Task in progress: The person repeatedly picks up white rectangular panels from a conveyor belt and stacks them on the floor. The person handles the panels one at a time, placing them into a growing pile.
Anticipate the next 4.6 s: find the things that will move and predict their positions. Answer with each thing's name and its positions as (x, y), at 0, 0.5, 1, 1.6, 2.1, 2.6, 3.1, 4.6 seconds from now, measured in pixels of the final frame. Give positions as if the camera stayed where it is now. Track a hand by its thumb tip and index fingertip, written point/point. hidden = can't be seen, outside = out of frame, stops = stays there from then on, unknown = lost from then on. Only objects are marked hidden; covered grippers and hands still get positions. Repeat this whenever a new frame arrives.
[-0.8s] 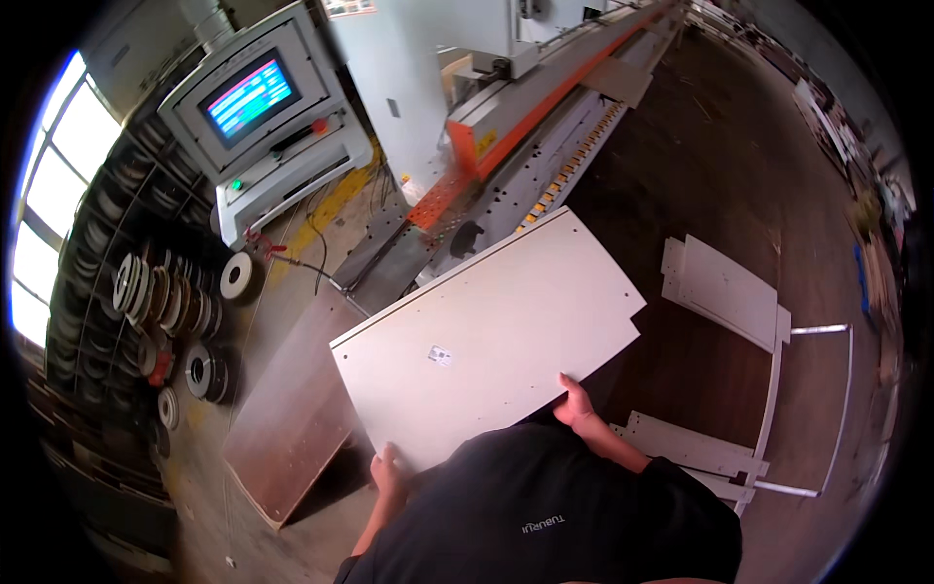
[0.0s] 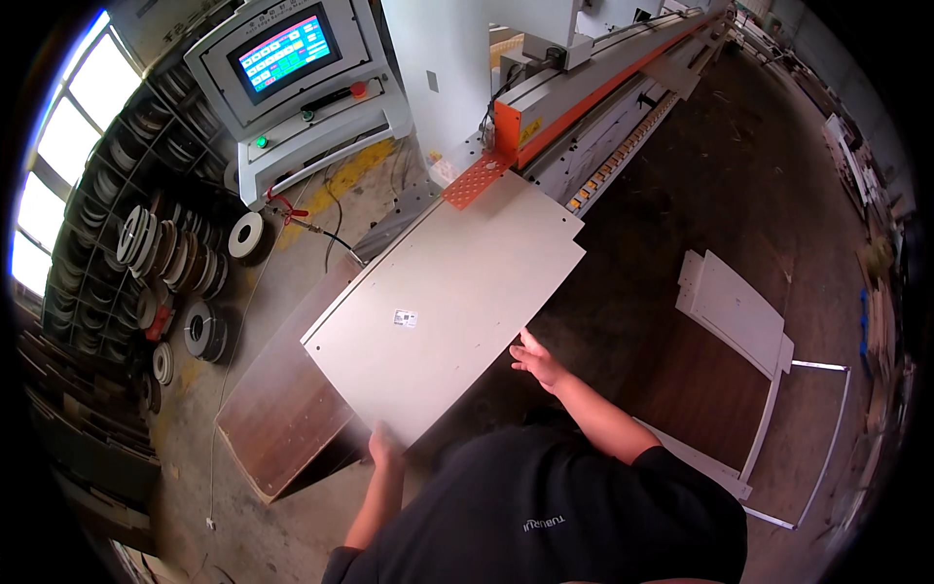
white panel with notched corner: (448, 299) (473, 269) (656, 123) stops
white rectangular panel with drilled holes: (740, 310) (740, 310) (740, 310) (740, 310) (742, 310) (738, 316) (744, 298) (548, 307)
left hand: (378, 420)/(388, 417) (412, 381)/(423, 382) (496, 399)/(492, 400) (631, 311)/(627, 315) (680, 306)/(674, 304) (689, 312)/(675, 303) (685, 301)/(680, 300) (426, 407)/(433, 413)
right hand: (513, 345)/(523, 328) (560, 310)/(559, 300) (636, 421)/(634, 422) (626, 465)/(619, 465) (662, 420)/(650, 424) (650, 419)/(636, 425) (674, 389)/(664, 392) (603, 357)/(588, 347)

